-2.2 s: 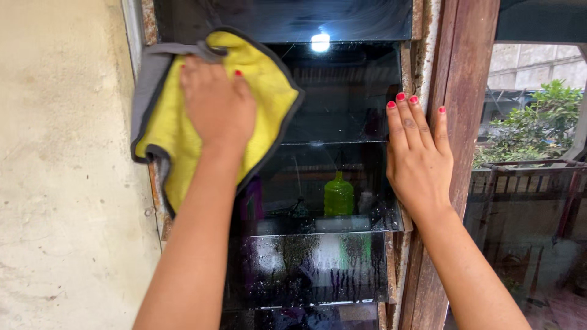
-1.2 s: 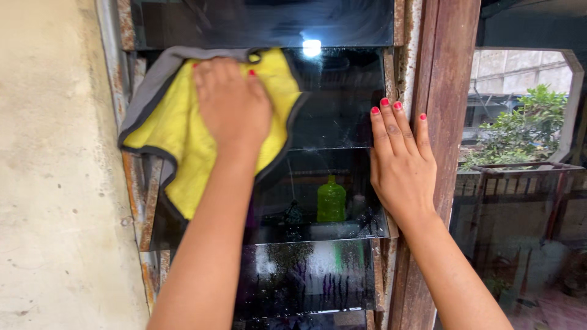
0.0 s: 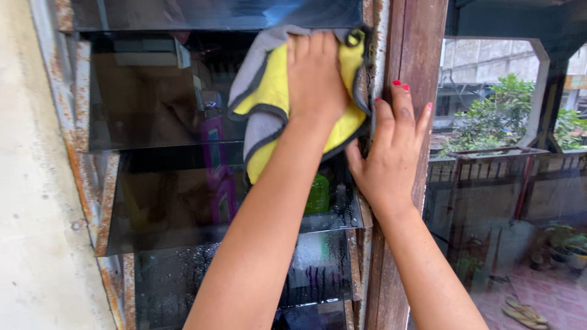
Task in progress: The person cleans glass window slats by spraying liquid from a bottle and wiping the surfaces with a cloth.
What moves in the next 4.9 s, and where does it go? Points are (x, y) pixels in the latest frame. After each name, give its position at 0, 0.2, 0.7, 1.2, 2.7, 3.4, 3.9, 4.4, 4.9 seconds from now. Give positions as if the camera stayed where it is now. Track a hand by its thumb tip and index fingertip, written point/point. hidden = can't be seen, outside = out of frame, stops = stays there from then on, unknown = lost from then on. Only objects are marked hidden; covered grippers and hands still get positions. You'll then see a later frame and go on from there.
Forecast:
yellow and gray microfiber cloth: (301, 99) (294, 98) (267, 154) (306, 119) (203, 139) (128, 123) (241, 111) (232, 106) (167, 125)
left hand: (335, 66)/(329, 33) (329, 67)/(325, 34) (313, 129)/(307, 103) (346, 88)/(342, 55) (262, 106)/(237, 93) (157, 85)/(144, 58) (296, 67)/(272, 50) (263, 70)/(260, 55) (212, 66)/(187, 55)
right hand: (357, 139)/(379, 101) (357, 136)/(383, 100) (356, 139)/(388, 101) (363, 138)/(390, 96) (358, 138)/(399, 99) (357, 138)/(406, 100) (355, 138)/(397, 100) (355, 138)/(404, 101) (353, 140)/(397, 98)

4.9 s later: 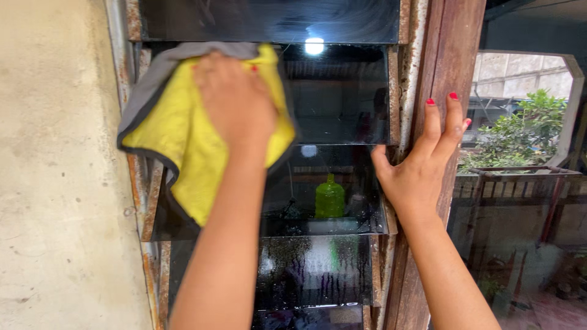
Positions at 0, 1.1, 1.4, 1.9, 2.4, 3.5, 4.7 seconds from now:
yellow and gray microfiber cloth: (207, 121) (241, 111) (353, 124) (171, 129) (311, 115) (238, 283) outside
left hand: (252, 68)/(230, 58) (299, 70)/(277, 59) (384, 105)/(381, 74) (213, 79)/(187, 54) (365, 81)/(339, 62) (249, 258)/(268, 241) outside
right hand: (382, 143)/(431, 104) (383, 141)/(397, 119) (390, 139)/(403, 110) (387, 140)/(399, 120) (388, 141)/(401, 111) (313, 254)/(329, 207) outside

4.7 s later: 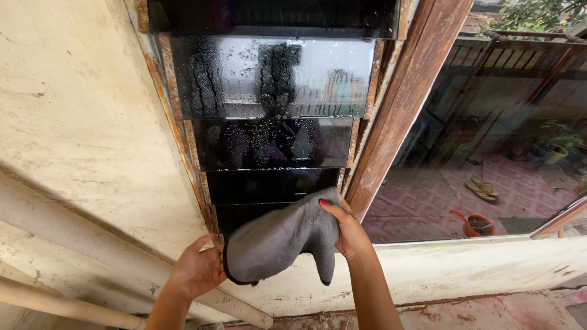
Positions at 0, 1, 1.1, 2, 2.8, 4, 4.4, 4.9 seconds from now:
yellow and gray microfiber cloth: (284, 238) (305, 249) (303, 250) (285, 219) (285, 246) (284, 244) (282, 248) (297, 259)
left hand: (215, 234)/(239, 242) (244, 253)/(242, 231) (239, 252)/(238, 238) (268, 211)/(271, 217) (259, 219)/(268, 216) (239, 232)/(278, 228) (235, 227)/(268, 224) (270, 239)/(288, 242)
right hand: (324, 203)/(318, 192) (360, 243)/(353, 231) (360, 238)/(356, 230) (275, 240)/(288, 210) (306, 222)/(300, 211) (278, 286)/(268, 273) (305, 291)/(302, 275) (330, 241)/(304, 243)

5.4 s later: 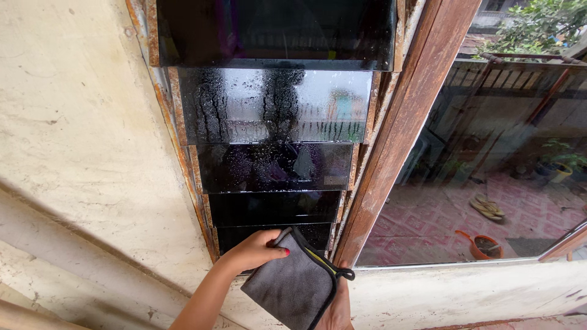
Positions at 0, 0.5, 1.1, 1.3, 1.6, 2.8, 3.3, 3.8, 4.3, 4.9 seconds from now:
yellow and gray microfiber cloth: (293, 280) (287, 239) (296, 241) (302, 244) (347, 162) outside outside outside outside outside
left hand: (288, 254)/(287, 252) (261, 236)/(292, 233) (270, 234)/(291, 227) (287, 227)/(293, 214) (282, 151)/(265, 102) outside outside outside outside outside
right hand: (344, 263)/(306, 260) (275, 268)/(288, 241) (287, 250)/(287, 232) (321, 241)/(305, 231) (362, 180)/(351, 159) outside outside outside outside outside

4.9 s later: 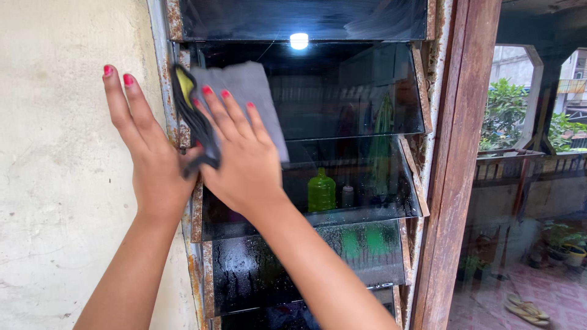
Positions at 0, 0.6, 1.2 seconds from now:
yellow and gray microfiber cloth: (231, 117) (280, 92) (383, 90)
right hand: (207, 156)/(203, 100) (248, 118)/(274, 65) (336, 91)/(374, 56)

